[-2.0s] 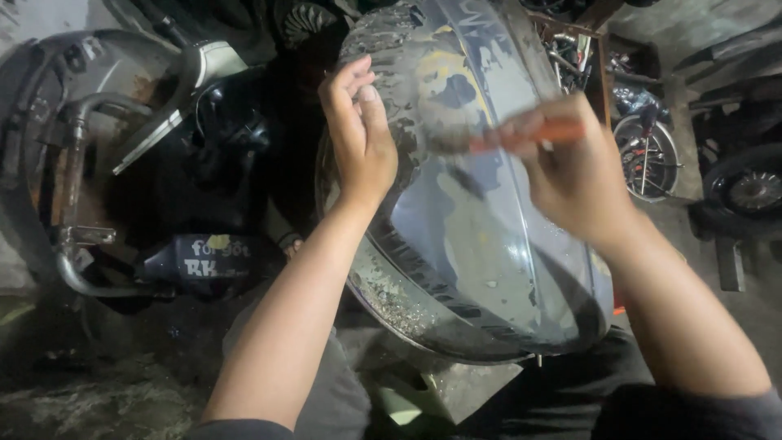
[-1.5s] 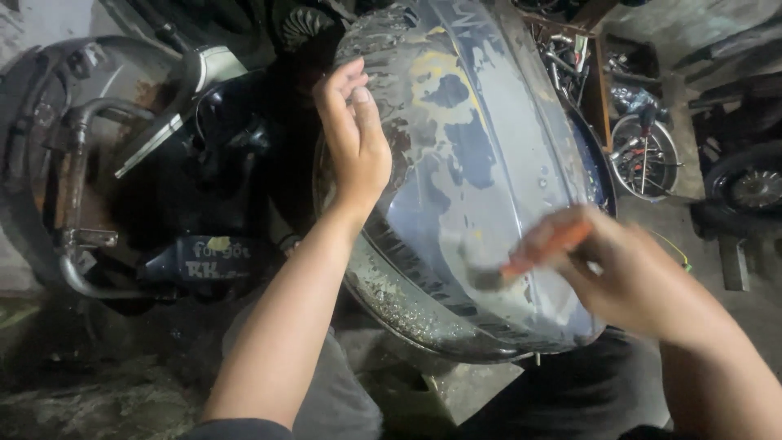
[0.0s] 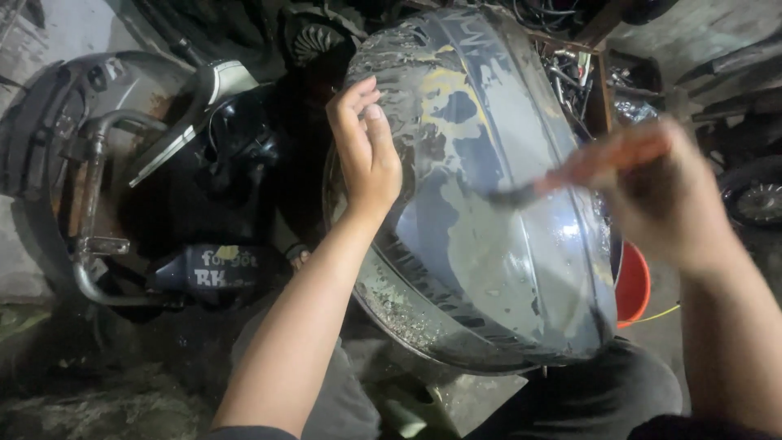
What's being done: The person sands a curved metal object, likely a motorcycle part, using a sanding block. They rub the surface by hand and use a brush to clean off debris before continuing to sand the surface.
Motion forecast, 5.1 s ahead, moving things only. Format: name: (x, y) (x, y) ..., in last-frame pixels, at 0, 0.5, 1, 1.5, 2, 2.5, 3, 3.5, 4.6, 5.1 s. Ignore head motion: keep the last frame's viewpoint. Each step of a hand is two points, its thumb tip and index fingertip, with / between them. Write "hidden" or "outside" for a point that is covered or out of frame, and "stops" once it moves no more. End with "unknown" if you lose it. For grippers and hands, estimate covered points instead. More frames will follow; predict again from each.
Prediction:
curved metal scooter cowl with peeling paint: (483, 193) (484, 187) (485, 187) (489, 183) (489, 182) (495, 189) (494, 187) (492, 187) (506, 181) (496, 188)
orange-handled paintbrush: (577, 169) (523, 10) (634, 168) (650, 139) (618, 74) (663, 331) (643, 187) (664, 241) (658, 193) (574, 91)
left hand: (372, 112)/(372, 84) (372, 107)/(373, 81) (372, 109)/(375, 83) (375, 108)/(376, 82) (374, 108)/(377, 83) (380, 110)/(380, 84) (381, 108)/(381, 83) (381, 109)/(382, 83) (389, 105)/(386, 82) (379, 108)/(379, 83)
right hand: (601, 167)/(595, 166) outside/(528, 4) (645, 167)/(643, 164) (665, 138)/(701, 127) (634, 61)/(642, 64) (686, 344)/(704, 349) (657, 188)/(685, 178) (685, 244)/(721, 233) (688, 187)/(714, 178) (588, 80)/(607, 69)

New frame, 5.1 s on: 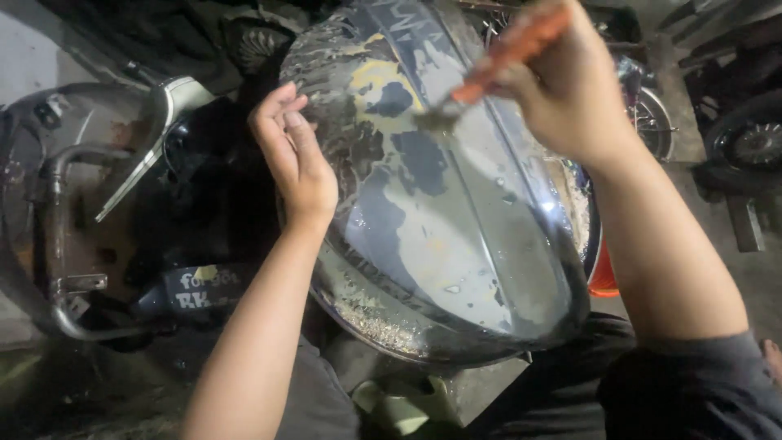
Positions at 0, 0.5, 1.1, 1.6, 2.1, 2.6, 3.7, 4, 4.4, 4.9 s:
curved metal scooter cowl with peeling paint: (434, 183) (415, 188) (417, 186) (417, 189) (409, 190) (411, 196) (470, 184) (473, 175) (469, 179) (464, 180)
orange-handled paintbrush: (489, 71) (382, 7) (529, 233) (510, 310) (381, 37) hidden (658, 209) (657, 209) (623, 212) (623, 212)
folded reddish sandpaper block: (590, 219) (590, 219) (590, 219) (590, 219) (590, 219) (590, 219) (590, 219) (590, 205) (590, 189) (585, 157)
left hand: (290, 118)/(289, 90) (286, 118)/(287, 90) (289, 120)/(290, 92) (288, 120)/(290, 93) (285, 121)/(288, 93) (285, 122)/(289, 95) (297, 117)/(296, 91) (298, 116)/(297, 92) (298, 117)/(297, 93) (362, 132)/(360, 110)
right hand: (503, 56)/(515, 44) outside/(436, 4) (620, 216)/(640, 212) (632, 241)/(638, 229) (427, 22)/(415, 34) (536, 235)/(505, 246) (571, 215)/(582, 196) (587, 232)/(589, 211) (559, 207)/(555, 198) (587, 169)/(587, 166)

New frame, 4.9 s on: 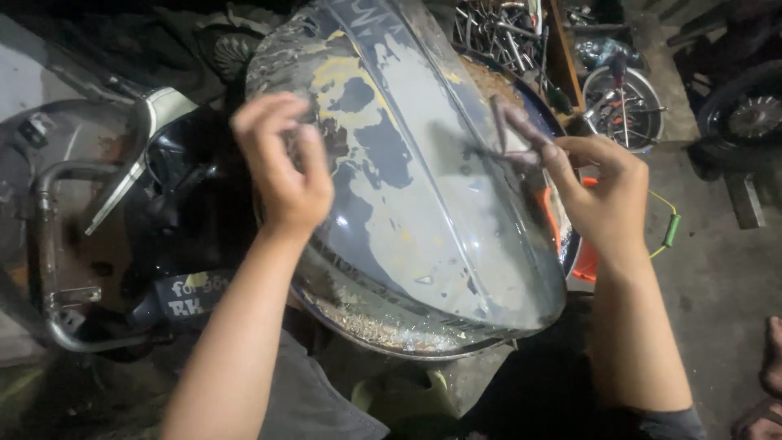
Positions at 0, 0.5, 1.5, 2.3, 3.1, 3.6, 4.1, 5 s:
curved metal scooter cowl with peeling paint: (409, 174) (409, 174) (409, 174) (409, 174) (409, 174) (409, 174) (411, 157) (413, 154)
folded reddish sandpaper block: (518, 134) (421, 159) (429, 170) (427, 188) (434, 195) (388, 181) (361, 124) (351, 74)
left hand: (306, 127)/(303, 105) (417, 178)/(387, 132) (406, 199)/(434, 174) (469, 246)/(446, 251) (469, 234)/(457, 235) (400, 219)/(421, 190) (375, 156)/(386, 133) (353, 103)/(368, 87)
right hand: (546, 149)/(547, 147) (455, 185)/(455, 165) (466, 180)/(466, 179) (468, 216)/(451, 200) (478, 188)/(471, 159) (471, 217)/(494, 123) (461, 261)/(487, 148) (461, 261)/(486, 154)

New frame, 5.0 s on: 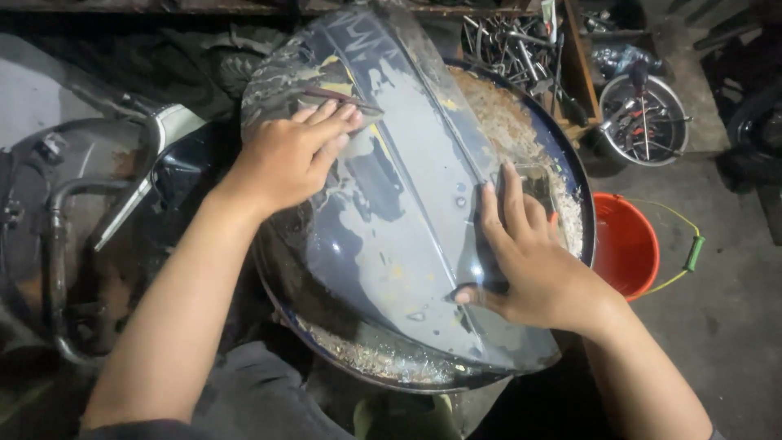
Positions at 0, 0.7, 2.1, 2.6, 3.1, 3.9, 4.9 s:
folded reddish sandpaper block: (340, 105) (392, 200) (341, 97) (352, 115) (345, 108) (398, 176) (406, 186)
left hand: (341, 135)/(359, 116) (396, 254)/(413, 225) (350, 131)/(364, 115) (362, 160)/(376, 137) (354, 150)/(368, 128) (395, 196)/(390, 207) (387, 201)/(415, 212)

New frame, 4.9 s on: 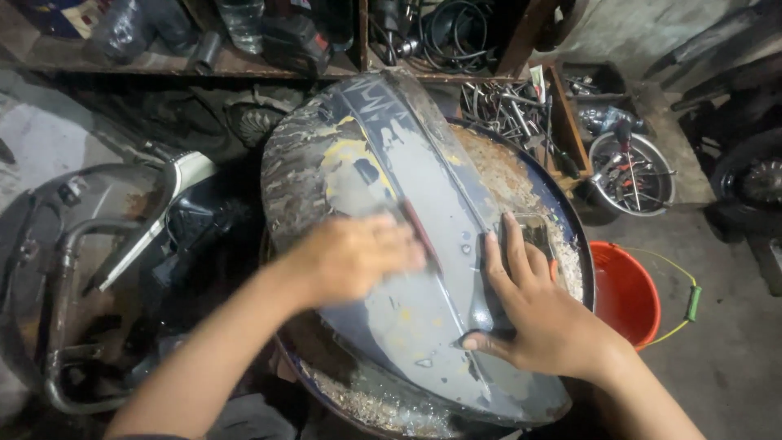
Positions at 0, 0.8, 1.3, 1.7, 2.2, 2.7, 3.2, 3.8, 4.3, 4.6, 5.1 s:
folded reddish sandpaper block: (415, 236) (366, 183) (367, 195) (360, 186) (352, 190) (353, 190) (342, 143) (349, 157) (356, 151) (399, 213) (428, 294)
left hand: (397, 250)/(424, 261) (366, 213)/(388, 209) (356, 229)/(383, 218) (356, 219)/(380, 224) (356, 224)/(376, 223) (358, 225)/(376, 222) (345, 173)/(367, 165) (347, 195)/(382, 190) (356, 186)/(381, 184) (364, 222)/(401, 228) (422, 318)/(447, 323)

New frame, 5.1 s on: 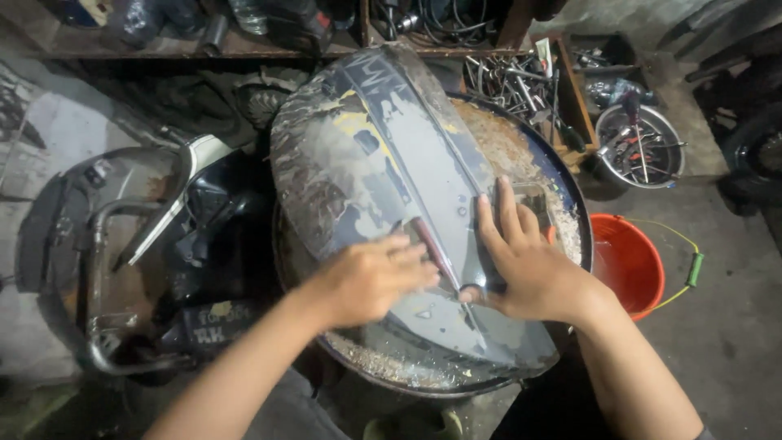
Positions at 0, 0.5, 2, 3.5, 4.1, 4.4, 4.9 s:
curved metal scooter cowl with peeling paint: (406, 210) (407, 221) (396, 214) (396, 223) (389, 208) (396, 214) (400, 216)
folded reddish sandpaper block: (423, 248) (400, 222) (361, 177) (326, 117) (369, 188) (331, 112) (409, 263)
left hand: (417, 270)/(440, 274) (392, 263)/(404, 270) (304, 193)/(297, 167) (304, 197)/(300, 171) stops
right hand: (458, 297)/(478, 196) (406, 327)/(400, 242) (347, 258)/(365, 165) (315, 158)/(334, 109) (361, 287)/(373, 176) (314, 174)/(329, 105) (395, 382)/(397, 263)

